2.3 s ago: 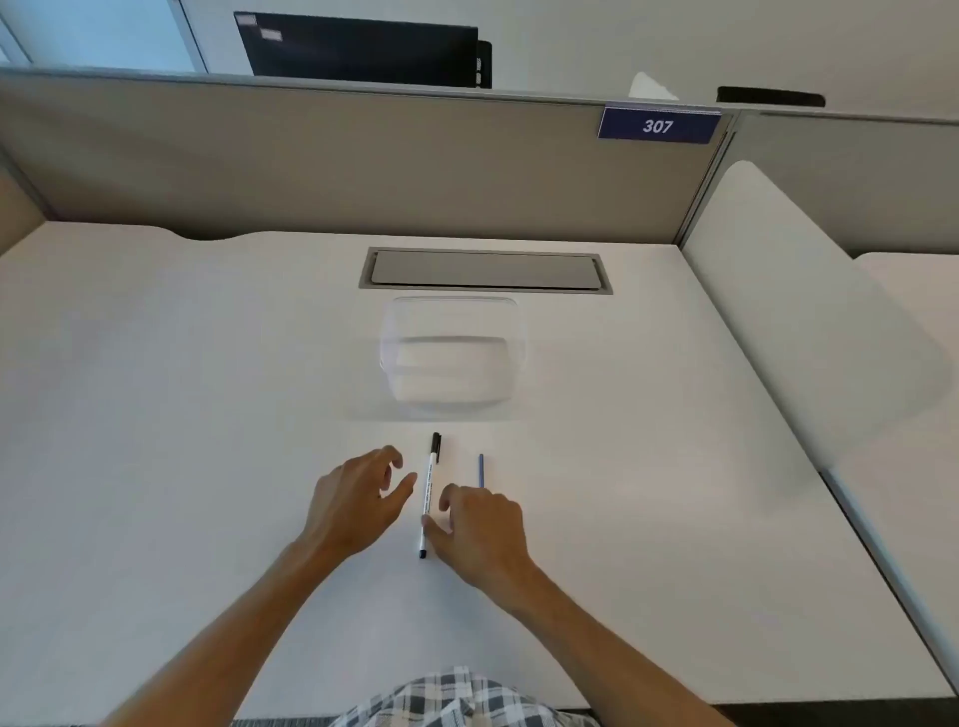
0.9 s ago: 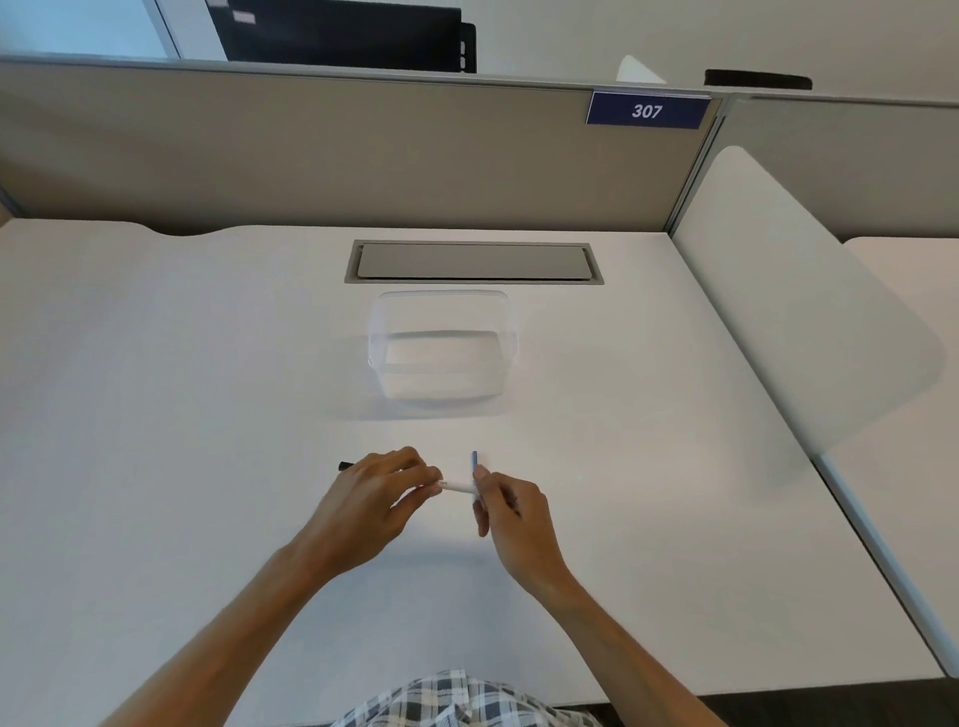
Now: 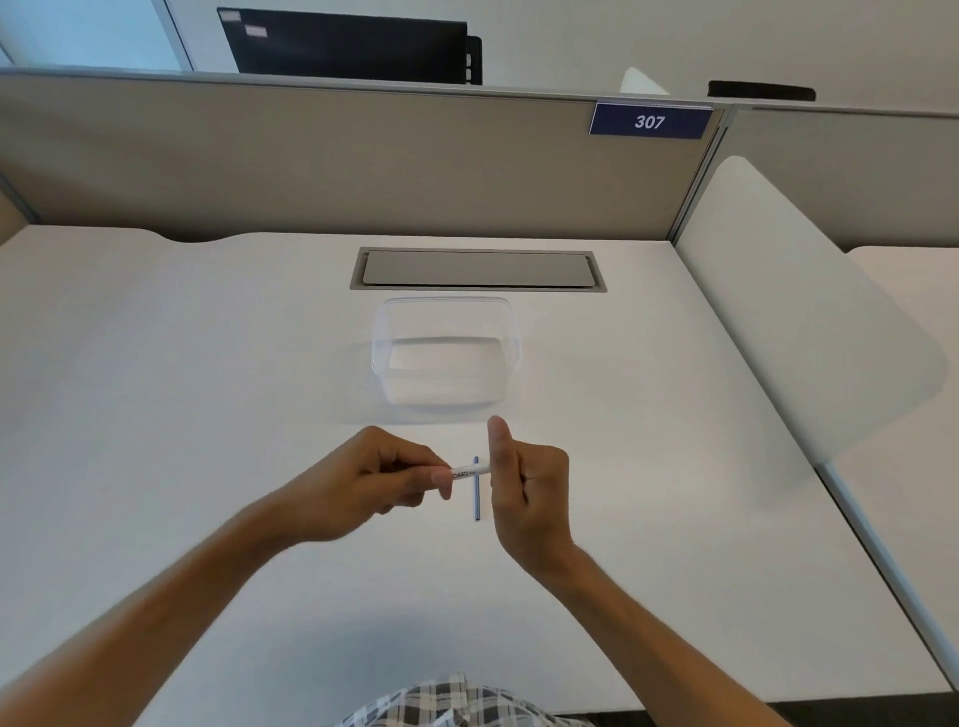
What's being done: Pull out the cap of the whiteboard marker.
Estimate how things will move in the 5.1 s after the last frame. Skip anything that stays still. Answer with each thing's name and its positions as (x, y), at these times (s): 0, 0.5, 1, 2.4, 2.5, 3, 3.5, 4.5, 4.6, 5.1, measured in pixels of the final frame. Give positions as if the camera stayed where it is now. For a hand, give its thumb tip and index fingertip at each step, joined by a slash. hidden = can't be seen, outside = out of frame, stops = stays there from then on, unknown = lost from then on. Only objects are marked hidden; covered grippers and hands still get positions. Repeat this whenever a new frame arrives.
white whiteboard marker with black cap: (432, 477) (412, 454) (405, 445) (385, 434) (382, 431) (367, 437) (364, 436) (374, 434) stops
left hand: (448, 472)/(438, 506) (448, 470)/(444, 453) (443, 447)/(437, 471) (429, 437)/(416, 460) (421, 434)/(408, 450) (410, 444)/(393, 451) (403, 444)/(387, 446) (399, 439)/(413, 437) (401, 441)/(415, 438) (402, 434)/(417, 427)
right hand: (495, 420)/(512, 491) (487, 412)/(509, 475) (499, 389)/(519, 463) (478, 417)/(472, 447) (489, 406)/(473, 454) (461, 425)/(455, 461) (473, 414)/(460, 445) (484, 411)/(468, 454) (479, 416)/(466, 465) (464, 438)/(464, 437)

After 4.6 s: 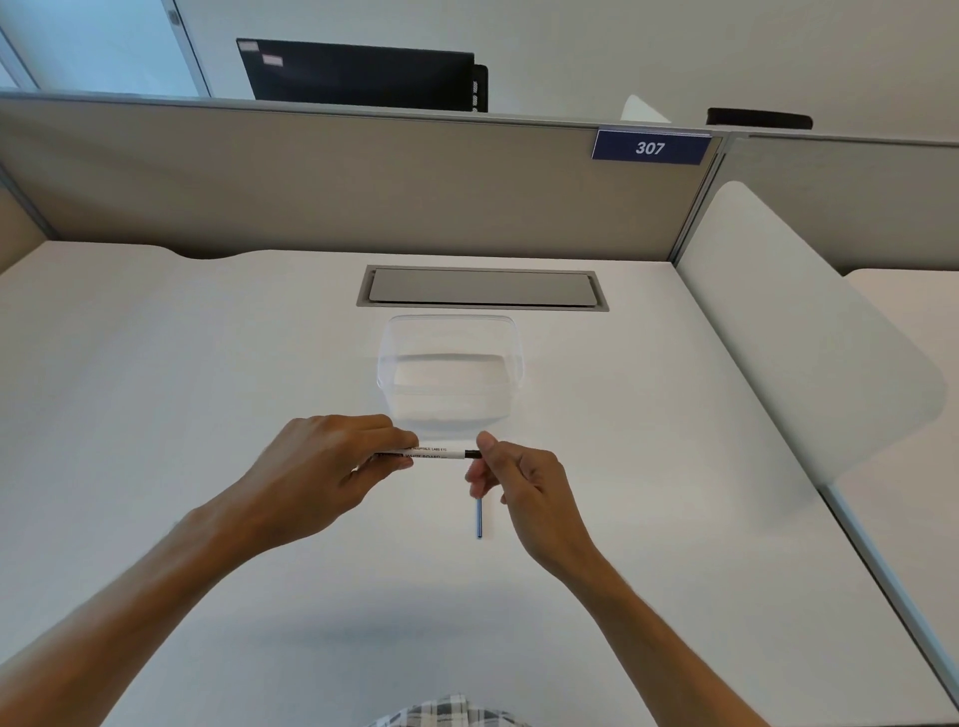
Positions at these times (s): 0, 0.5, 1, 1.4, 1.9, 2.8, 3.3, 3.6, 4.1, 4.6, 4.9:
white whiteboard marker with black cap: (381, 451) (381, 445) (380, 445) (379, 445) (382, 449) (375, 449) (376, 452) (374, 457) (370, 457) (377, 454) (392, 467)
left hand: (406, 456)/(419, 454) (408, 450)/(421, 443) (406, 446)/(420, 442) (408, 448)/(422, 442) (410, 450)/(424, 446) (404, 450)/(419, 444) (405, 455)/(420, 448) (403, 459)/(418, 454) (396, 462)/(413, 454) (408, 460)/(423, 455) (429, 475)/(440, 459)
right hand: (482, 433)/(469, 482) (468, 455)/(468, 454) (482, 428)/(474, 466) (473, 447)/(470, 453) (491, 434)/(477, 442) (479, 437)/(470, 460) (471, 457)/(469, 455) (474, 437)/(465, 459) (465, 451)/(459, 471) (475, 431)/(474, 482) (477, 422)/(495, 480)

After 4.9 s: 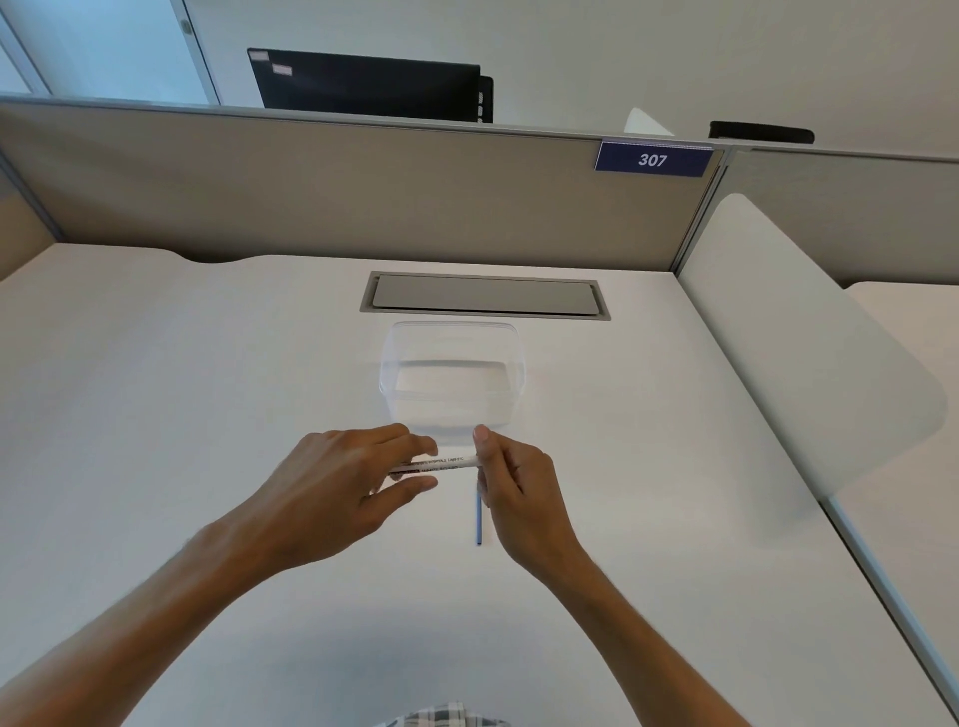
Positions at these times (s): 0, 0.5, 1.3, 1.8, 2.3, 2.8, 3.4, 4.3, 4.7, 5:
white whiteboard marker with black cap: (394, 471) (403, 468) (372, 455) (373, 460) (365, 471) (362, 448) (372, 426) (368, 428) (364, 427) (360, 429)
small black marker end plug: hidden hidden hidden hidden hidden (459, 448) (469, 427) (469, 432) (476, 434) (469, 439)
left hand: (431, 480)/(441, 463) (430, 465)/(457, 460) (438, 455)/(469, 444) (434, 459)/(470, 464) (407, 475)/(459, 479) (410, 454)/(418, 473) (405, 431)/(453, 410) (398, 433)/(443, 416) (402, 435)/(447, 415) (404, 439)/(446, 414)
right hand: (478, 427)/(495, 486) (482, 425)/(501, 472) (471, 429)/(472, 485) (472, 433)/(467, 471) (458, 455)/(461, 486) (468, 429)/(469, 482) (475, 434)/(470, 435) (478, 433)/(471, 444) (500, 409)/(474, 452) (483, 424)/(469, 462)

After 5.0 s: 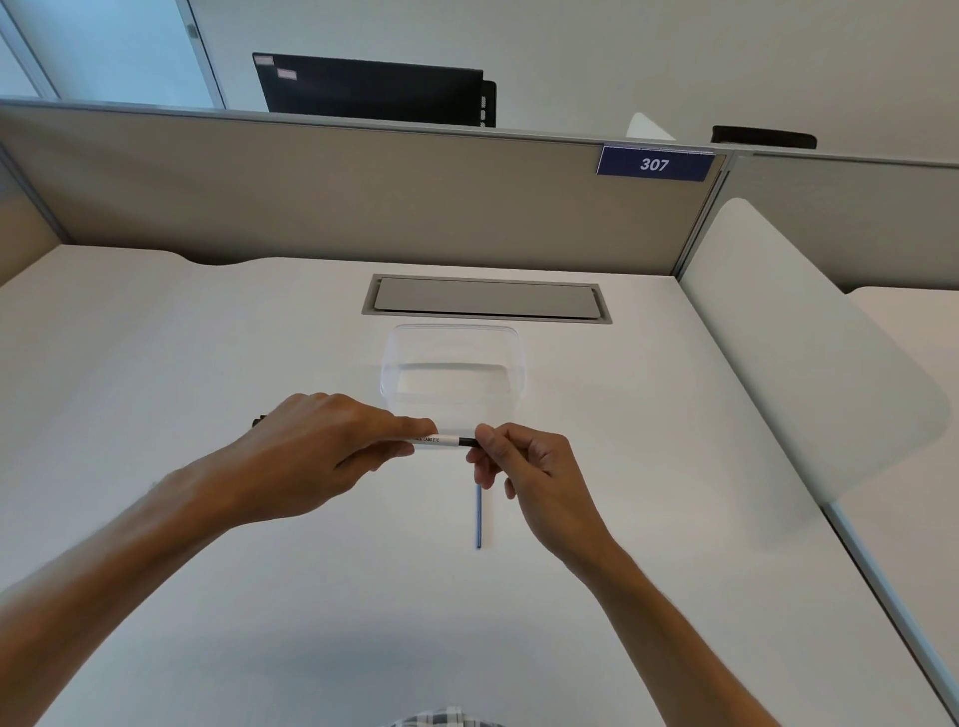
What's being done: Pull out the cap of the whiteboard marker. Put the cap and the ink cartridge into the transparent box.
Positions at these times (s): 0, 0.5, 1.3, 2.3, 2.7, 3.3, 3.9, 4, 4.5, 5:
white whiteboard marker with black cap: (360, 432) (345, 431) (320, 437) (303, 448) (305, 453) (360, 474) (403, 484) (400, 483) (434, 483) (402, 507)
small black marker end plug: (469, 442) (466, 447) (444, 490) (435, 501) stops
left hand: (403, 442)/(446, 418) (389, 439)/(429, 428) (364, 444)/(403, 426) (344, 452)/(383, 437) (349, 457)/(385, 443) (407, 477)/(424, 474) (432, 482)/(428, 487) (432, 481)/(428, 488) (362, 495)/(359, 471) (332, 547)/(322, 495)
right hand: (483, 427)/(469, 465) (481, 458)/(478, 451) (438, 524)/(445, 526) (425, 536)/(437, 542) (452, 510)/(453, 503) (444, 481)/(446, 465) (446, 489)/(448, 479) (443, 489)/(448, 482) (430, 510)/(433, 508) (396, 522)/(401, 519)

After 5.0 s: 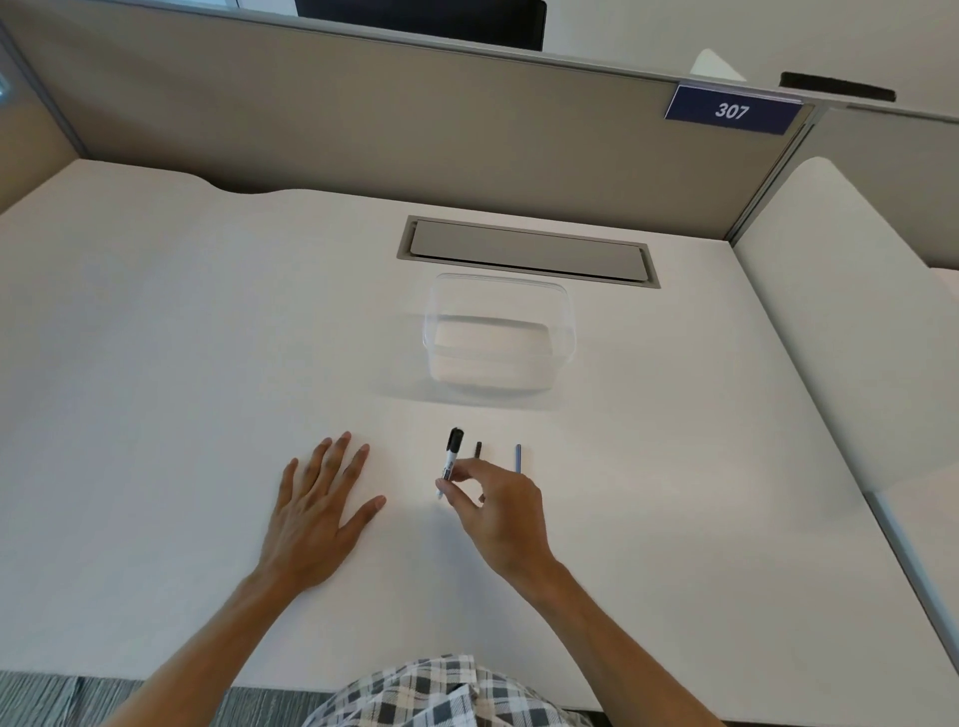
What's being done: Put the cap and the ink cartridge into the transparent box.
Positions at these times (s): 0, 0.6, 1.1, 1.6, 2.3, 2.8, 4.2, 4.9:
white whiteboard marker with black cap: (448, 465) (469, 437) (450, 475) (455, 451) (473, 402) (439, 504) (348, 492) (351, 478)
thin blue ink cartridge: hidden hidden hidden (447, 498) (451, 468) (451, 468) (479, 346) (477, 376)
left hand: (374, 497)/(361, 444) (374, 498)/(361, 445) (373, 498)/(360, 446) (373, 499)/(360, 445) (375, 495)/(360, 450) (421, 519)/(421, 472) (353, 489)/(354, 491) (351, 482)/(356, 476)
right hand: (442, 480)/(446, 476) (459, 449)/(462, 450) (444, 491)/(451, 486) (451, 470)/(455, 466) (472, 433)/(475, 431) (452, 512)/(454, 504) (490, 349)/(488, 348) (531, 377)/(535, 375)

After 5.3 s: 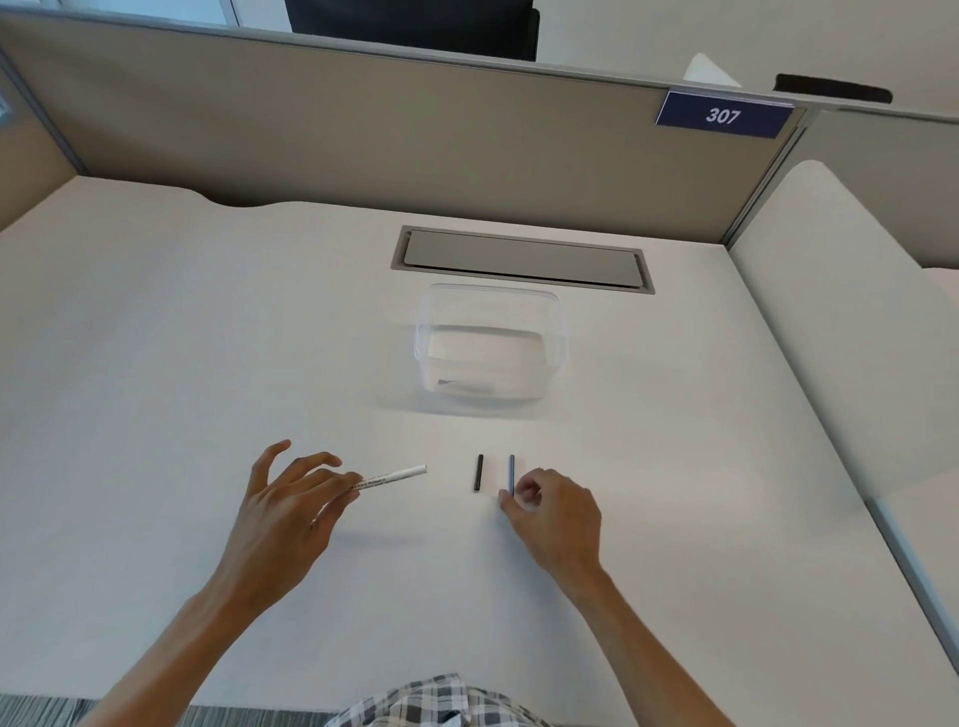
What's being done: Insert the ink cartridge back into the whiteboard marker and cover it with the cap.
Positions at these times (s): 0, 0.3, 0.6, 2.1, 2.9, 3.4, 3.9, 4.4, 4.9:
white whiteboard marker with black cap: (351, 487) (368, 480) (387, 478) (438, 484) (459, 473) (457, 468) (437, 458) stops
small black marker end plug: (478, 472) (478, 472) (478, 472) (478, 472) (478, 472) (478, 472) (478, 472) (476, 470) (499, 458)
thin blue ink cartridge: (511, 483) (524, 481) (560, 466) (584, 475) (569, 465) hidden hidden hidden hidden
left hand: (351, 491)/(356, 483) (367, 485)/(374, 476) (384, 483)/(392, 474) (434, 486)/(439, 479) (452, 473)/(457, 470) (445, 472)/(447, 475) (430, 466)/(439, 468) (433, 461)/(441, 465) (427, 461)/(437, 451)
right hand: (506, 492)/(517, 497) (523, 490)/(525, 496) (561, 478)/(556, 482) (571, 467)/(567, 452) (544, 462)/(539, 457) (541, 468)/(529, 445) (490, 480)/(495, 473) (475, 477)/(482, 481) (510, 472)/(504, 476)

